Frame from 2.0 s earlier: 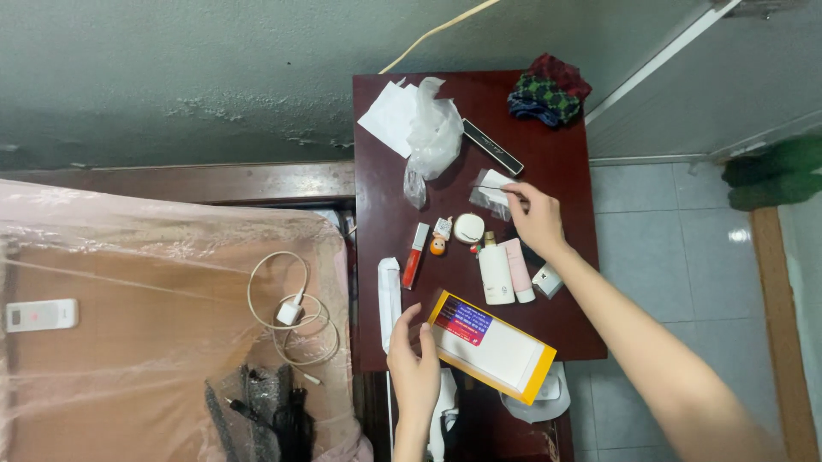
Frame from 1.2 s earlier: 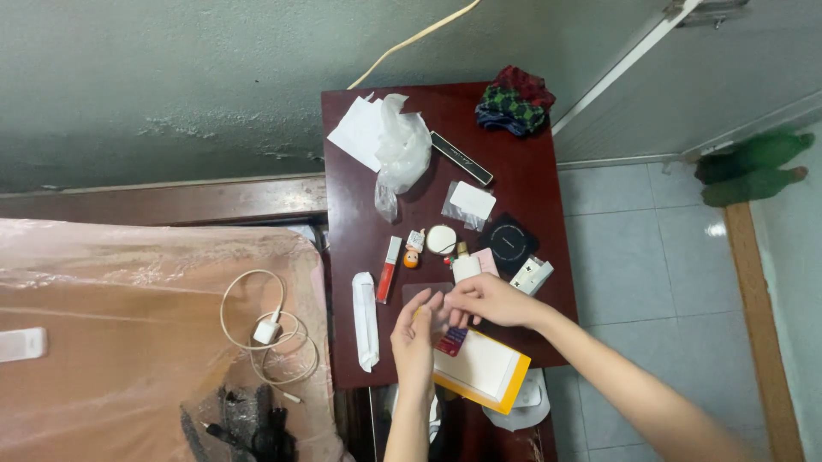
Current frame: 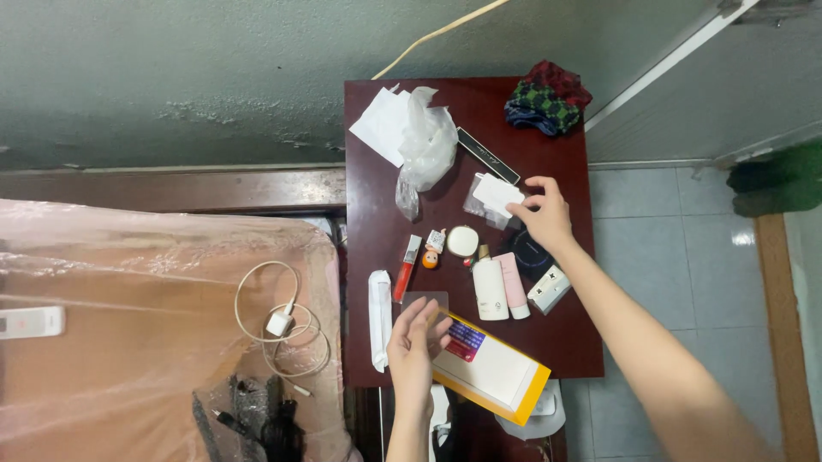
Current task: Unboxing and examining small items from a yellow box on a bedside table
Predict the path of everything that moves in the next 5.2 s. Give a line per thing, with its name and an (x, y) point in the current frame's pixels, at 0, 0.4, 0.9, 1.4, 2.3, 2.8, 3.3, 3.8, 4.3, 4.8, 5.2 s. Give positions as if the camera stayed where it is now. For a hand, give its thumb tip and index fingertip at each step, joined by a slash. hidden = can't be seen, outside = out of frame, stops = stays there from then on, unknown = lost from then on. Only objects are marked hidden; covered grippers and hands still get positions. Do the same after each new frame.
clear plastic sheet: (425, 305) (434, 307) (464, 350) (464, 383) (494, 422) outside (482, 423) (506, 415) (511, 414) (518, 409) (519, 410)
clear plastic sheet: (501, 196) (563, 205) (566, 349) (537, 411) (543, 453) outside (578, 441) (540, 450) (538, 454) (540, 446) (538, 447)
left hand: (419, 316)/(426, 300) (429, 320)/(434, 300) (448, 375)/(468, 339) (441, 419)/(459, 362) (486, 438)/(506, 431) outside/(464, 412) (476, 432)/(467, 403) (512, 442)/(502, 395) (518, 449)/(521, 416) (510, 433)/(513, 404) (500, 427)/(510, 407)
right hand: (509, 208)/(526, 186) (567, 192)/(584, 185) (562, 337)/(567, 303) (561, 374)/(573, 361) (590, 381)/(568, 393) (567, 402)/(573, 400) (602, 393)/(602, 397) (539, 408)/(548, 407) (532, 427)/(551, 424) (527, 427)/(541, 410) (553, 418)/(551, 398)

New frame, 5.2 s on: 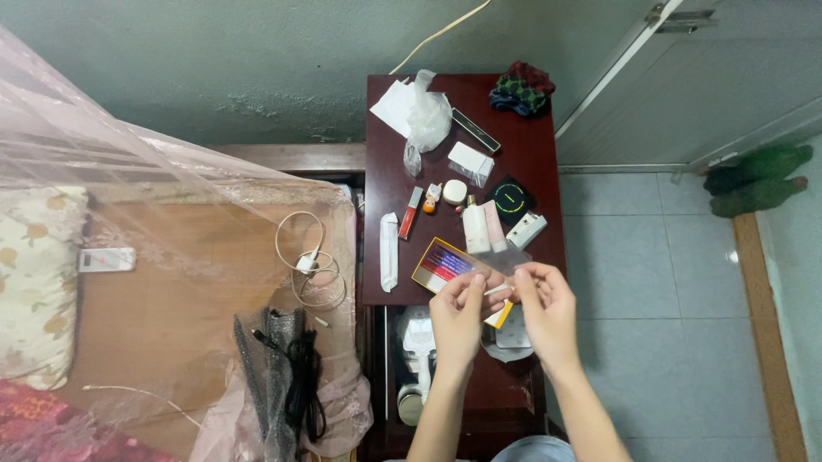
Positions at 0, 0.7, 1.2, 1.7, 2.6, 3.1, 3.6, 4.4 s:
yellow box: (456, 276) (456, 276) (456, 276) (456, 276) (437, 257) (437, 265) (445, 278) (465, 290)
clear plastic sheet: (496, 271) (470, 293) (448, 294) (444, 276) (438, 278) (434, 275) (429, 268) hidden
clear plastic sheet: (502, 267) (475, 293) (452, 294) (447, 277) (441, 278) (436, 275) (431, 268) hidden
left hand: (481, 277)/(490, 270) (459, 296)/(467, 294) (428, 300)/(428, 297) (396, 305)/(394, 299) (414, 290)/(408, 276) (408, 288)/(404, 275) (410, 285)/(405, 275) (407, 267)/(408, 258)
right hand: (519, 273)/(519, 266) (495, 295)/(490, 289) (465, 296)/(466, 297) (449, 280)/(453, 281) (438, 291)/(438, 291) (431, 289)/(438, 291) (434, 269)/(436, 278) (470, 177)/(484, 149)

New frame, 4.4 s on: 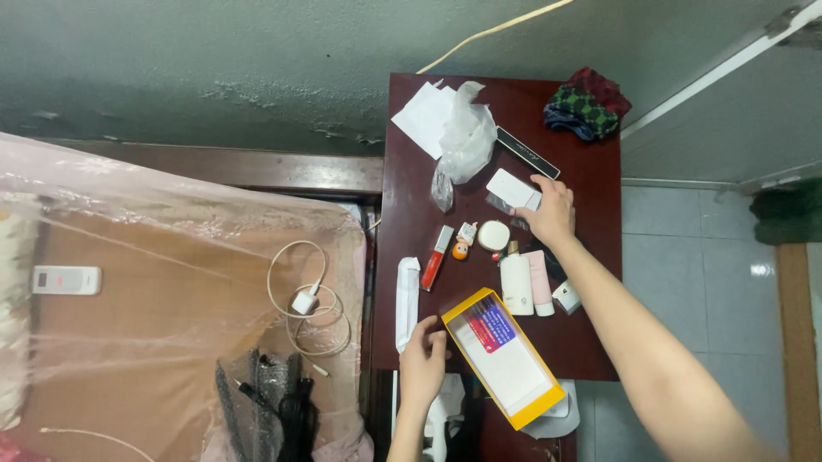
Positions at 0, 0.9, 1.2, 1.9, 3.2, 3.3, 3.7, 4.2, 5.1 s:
small clear bag with white insert: (510, 205) (539, 214) (544, 214) (457, 334) (512, 391) (512, 411) (508, 438) (499, 426) (507, 376)
small clear plastic sleeve: (518, 191) (518, 191) (518, 191) (518, 191) (555, 416) (553, 443) (524, 453) (507, 428) (525, 384)
left hand: (438, 335)/(437, 318) (435, 326)/(433, 311) (431, 325)/(430, 312) (460, 328)/(465, 325) (487, 360)/(515, 352) (481, 372)/(520, 371) (512, 424)/(518, 392) (520, 425)/(519, 397) (506, 399)/(503, 391)
right hand: (514, 211)/(533, 177) (549, 184)/(555, 209) (546, 188)/(545, 200) (516, 212)/(513, 211) (538, 382)/(530, 373) (528, 407)/(535, 400) (514, 415)/(525, 407) (521, 412)/(519, 401) (521, 385)/(516, 382)

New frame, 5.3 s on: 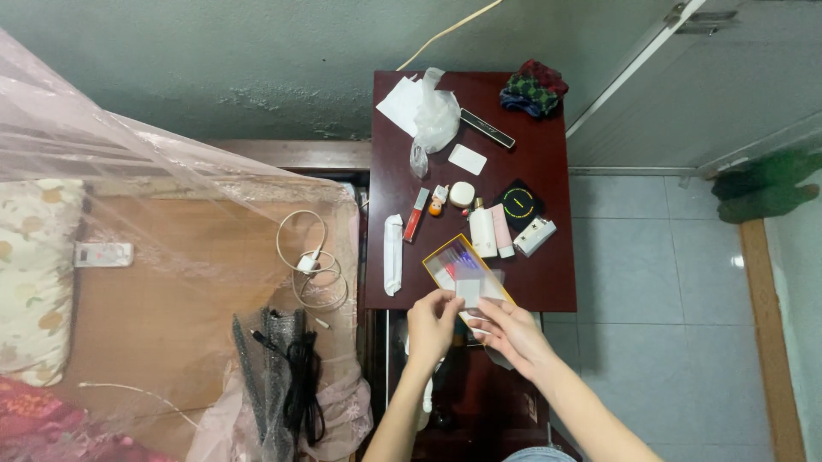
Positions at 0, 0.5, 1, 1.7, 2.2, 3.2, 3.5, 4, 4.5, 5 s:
small clear bag with white insert: (469, 291) (474, 307) (460, 275) (457, 274) (454, 276) (447, 271) hidden hidden hidden hidden
small clear plastic sleeve: (480, 287) (480, 303) (464, 271) (459, 271) (456, 274) (449, 268) hidden hidden hidden hidden
white card: (466, 159) (466, 159) (466, 159) (466, 159) (466, 159) (466, 159) (466, 159) (466, 159) (465, 155) (480, 134)
left hand: (460, 299)/(460, 299) (458, 306)/(458, 303) (444, 281)/(422, 254) (441, 287)/(427, 260) (442, 293)/(425, 267) (423, 300)/(423, 291) (424, 291)/(421, 280) (433, 282)/(420, 259) stops
right hand: (478, 302)/(476, 303) (480, 311)/(482, 307) (466, 274)/(470, 270) (452, 270)/(457, 268) (451, 270)/(458, 270) (448, 262)/(450, 273) (458, 250)/(450, 255) (483, 167)/(482, 168) (468, 170)/(487, 155) (488, 149)/(499, 148)

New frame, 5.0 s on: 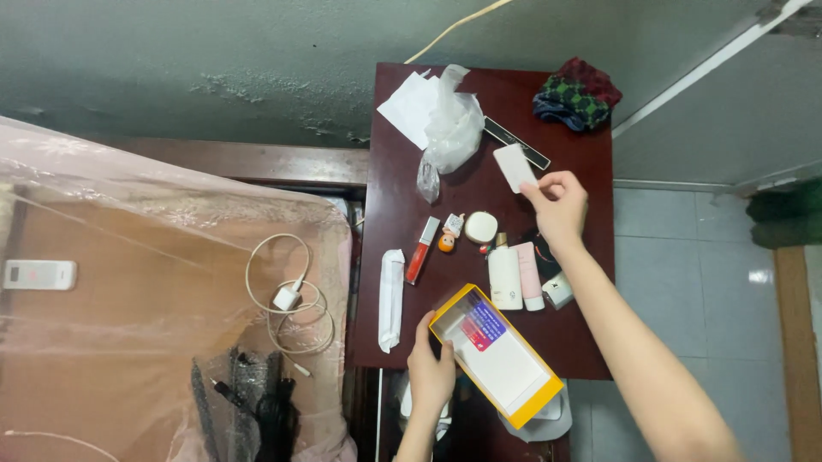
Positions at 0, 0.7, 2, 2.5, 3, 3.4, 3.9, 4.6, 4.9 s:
yellow box: (496, 355) (495, 360) (510, 370) (510, 370) (510, 370) (509, 373) (504, 373) (491, 373) (491, 374)
white card: (515, 168) (476, 337) (477, 349) stops
orange figurine with white tag: (448, 236) (448, 236) (448, 236) (459, 234) (499, 340) (469, 340) (453, 345) stops
left hand: (444, 344)/(434, 313) (441, 352)/(430, 322) (440, 365)/(433, 340) (431, 365)/(430, 345) (430, 362)/(429, 341) (442, 361)/(438, 341) (439, 360)/(435, 340) (437, 359)/(426, 341) (432, 356)/(419, 341)
right hand: (523, 186)/(539, 187) (488, 345)/(491, 344) (481, 272)/(478, 277) (459, 241)/(462, 258) (487, 346)/(493, 338) (455, 341)/(463, 348) (446, 344)/(451, 354) (463, 359)/(464, 359) (573, 322)/(579, 325)

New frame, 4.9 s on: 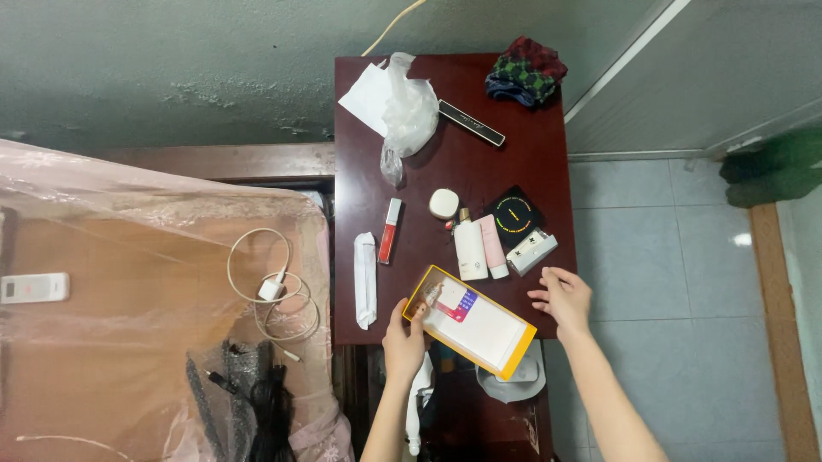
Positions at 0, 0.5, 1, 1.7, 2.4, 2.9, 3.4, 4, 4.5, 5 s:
white earring card packet: (530, 252) (533, 251) (511, 272) (453, 292) stops
hair tie with red bead: (450, 225) (450, 225) (450, 225) (450, 225) (450, 225) (450, 225) (450, 225) (454, 226) (459, 225) (476, 270)
left hand: (416, 311)/(404, 300) (418, 312)/(410, 298) (422, 308)/(409, 299) (424, 312)/(413, 302) (428, 308)/(415, 300) (427, 318)/(412, 302) (431, 322)/(418, 301) (430, 322)/(417, 304) (417, 327)/(406, 307) (418, 313)/(417, 293)
right hand: (544, 269)/(551, 272) (528, 253)/(536, 257) (525, 273)/(530, 272) (453, 285)/(464, 285) (443, 279)/(469, 272) (481, 246)/(486, 243) (473, 227)/(459, 194) (470, 216)/(474, 211) (487, 216)/(486, 217) (487, 273)/(485, 274)

